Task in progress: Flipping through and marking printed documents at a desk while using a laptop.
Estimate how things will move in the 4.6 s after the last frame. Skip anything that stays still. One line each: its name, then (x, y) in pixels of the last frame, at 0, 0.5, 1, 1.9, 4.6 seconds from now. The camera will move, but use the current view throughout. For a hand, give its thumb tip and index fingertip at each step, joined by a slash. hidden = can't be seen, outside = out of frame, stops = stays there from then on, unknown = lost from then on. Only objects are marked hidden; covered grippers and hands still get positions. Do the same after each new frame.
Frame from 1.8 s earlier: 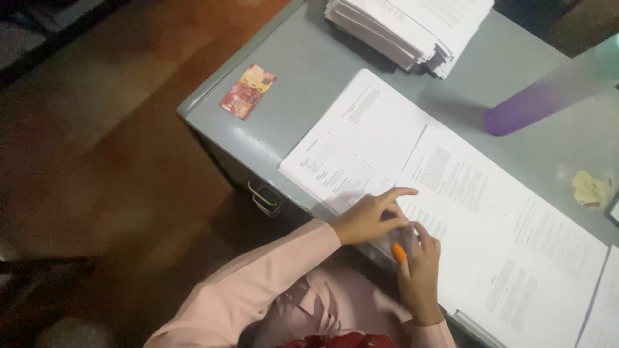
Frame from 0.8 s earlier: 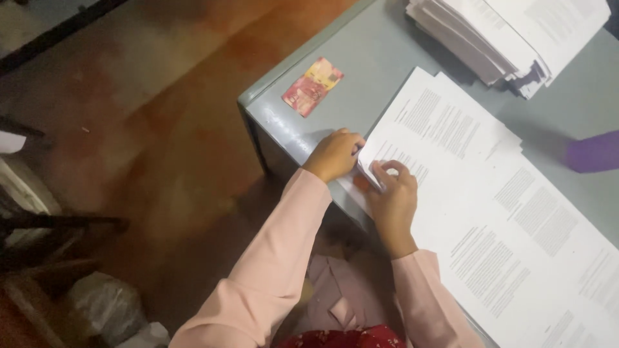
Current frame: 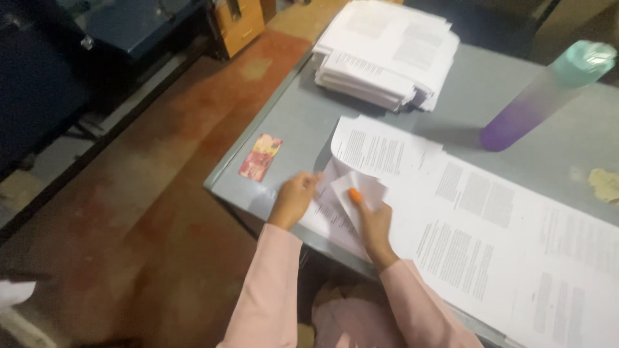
set of printed sheets: (382, 169) (470, 205) (559, 321) (561, 316) (384, 60)
left hand: (321, 178)/(318, 183) (403, 238)/(423, 208) (485, 286)/(499, 265) (475, 286)/(468, 269) (421, 114)/(416, 132)
right hand: (347, 187)/(354, 193) (467, 248)/(460, 219) outside/(610, 335) outside/(597, 342) outside

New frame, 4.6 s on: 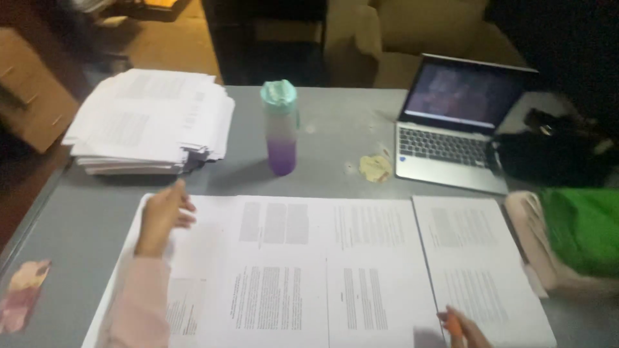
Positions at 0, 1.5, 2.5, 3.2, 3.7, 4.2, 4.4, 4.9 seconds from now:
set of printed sheets: (474, 266) (412, 273) (362, 296) (251, 274) (247, 277) (170, 255) (153, 268) (152, 262)
left hand: (180, 183)/(189, 199) (351, 337)/(358, 323) (307, 334)/(317, 288) (211, 329)/(218, 326) (225, 325)/(223, 310) (117, 325)/(109, 299) (112, 320)/(111, 297) (86, 321)/(88, 302)
right hand: (452, 332)/(448, 307) (389, 338)/(387, 332) (382, 342)/(376, 334) (234, 333)/(232, 325) (221, 347)/(225, 319) (136, 326)/(137, 312) (124, 341)/(115, 321) (113, 325)/(127, 313)

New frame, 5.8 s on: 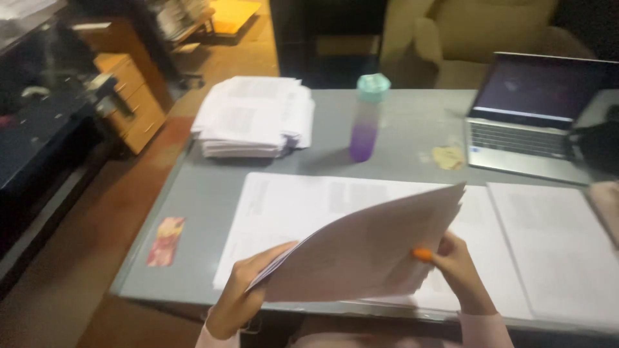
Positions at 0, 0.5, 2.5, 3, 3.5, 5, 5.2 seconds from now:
set of printed sheets: (363, 246) (423, 271) (245, 75) (253, 101) stops
set of printed sheets: (553, 249) (553, 249) (553, 249) (553, 249) (553, 249) (461, 238) (459, 243)
left hand: (278, 266)/(298, 246) (358, 273)/(363, 266) (227, 108)/(223, 112) (233, 121)/(231, 126) (263, 126)/(267, 138) (422, 283)/(429, 277) (416, 273)/(426, 270)
right hand: (413, 252)/(415, 233) (464, 282)/(473, 266) unknown

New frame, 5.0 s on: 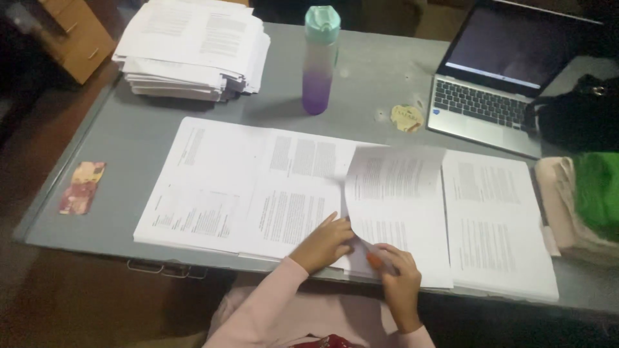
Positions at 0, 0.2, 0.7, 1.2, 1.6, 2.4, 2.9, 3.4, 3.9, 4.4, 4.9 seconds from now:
set of printed sheets: (397, 208) (393, 213) (393, 211) (394, 217) (342, 170) (281, 187) (273, 180) (176, 170) (177, 162) (220, 152) (334, 239)
left hand: (349, 250)/(358, 244) (344, 241)/(356, 238) (335, 238)/(341, 240) (361, 243)/(355, 226) (244, 230)/(255, 220) (240, 227)/(241, 204) (197, 208)/(205, 185) (142, 214)/(147, 206) (125, 201)/(123, 196) (158, 221)/(169, 181) (202, 268)/(229, 236)
right hand: (371, 260)/(372, 251) (350, 262)/(363, 247) (351, 259)/(359, 248) (380, 265)/(372, 244) (318, 231)/(323, 221) (261, 230)/(264, 224) (277, 220)/(284, 222) (162, 226)/(153, 213) (155, 206)/(176, 200) (243, 208)/(225, 187) (382, 249)/(388, 239)

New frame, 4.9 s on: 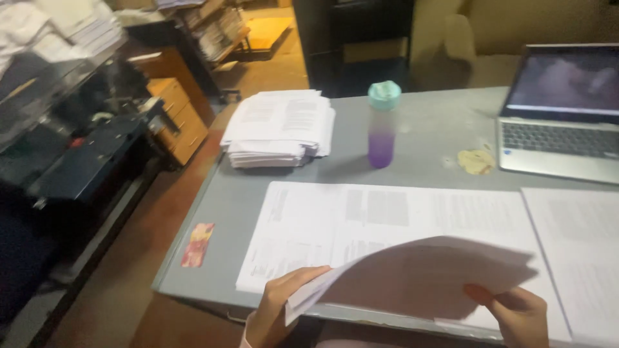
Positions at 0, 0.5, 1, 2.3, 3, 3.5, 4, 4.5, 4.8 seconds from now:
set of printed sheets: (416, 278) (437, 273) (423, 288) (431, 285) (325, 195) (264, 106) (267, 127) stops
set of printed sheets: (578, 256) (578, 256) (578, 256) (578, 256) (578, 256) (578, 256) (578, 256) (578, 256) (606, 266)
left hand: (309, 299)/(327, 272) (357, 276)/(360, 266) (356, 284)/(358, 277) (349, 283)/(351, 276) (269, 235)/(269, 232) (259, 137)/(253, 139) (261, 155)/(261, 164) (552, 290)/(570, 282) (561, 300)/(578, 285)
right hand: (468, 292)/(473, 283) (479, 295)/(492, 287) (473, 310)/(478, 288) (482, 303)/(490, 302) unknown

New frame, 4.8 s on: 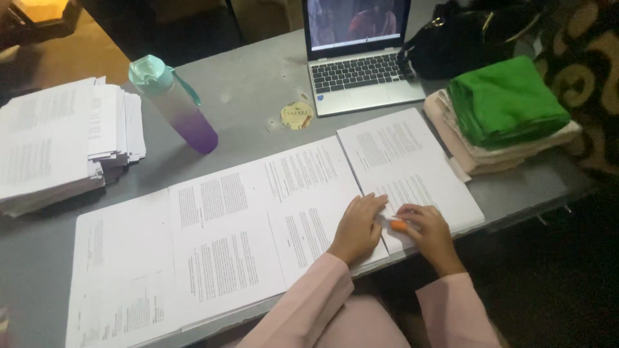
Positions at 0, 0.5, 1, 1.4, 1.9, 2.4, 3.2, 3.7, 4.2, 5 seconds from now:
set of printed sheets: (406, 174) (388, 195) (256, 247) (247, 259) (115, 287) (70, 307) outside outside outside (3, 338)
left hand: (379, 220)/(387, 202) (336, 227)/(331, 201) (275, 269)/(284, 259) (286, 263)/(281, 254) (189, 301)/(189, 282) (174, 309)/(171, 291) (83, 324)/(76, 301) (77, 334)/(79, 326) outside/(56, 329) (46, 346)/(54, 330)
right hand: (401, 224)/(395, 217) (390, 220)/(391, 216) (295, 283)/(297, 263) (303, 281)/(294, 263) (244, 275)/(246, 262) (187, 310)/(184, 296) (164, 295)/(186, 287) outside/(67, 343) outside/(72, 343) outside/(81, 339)

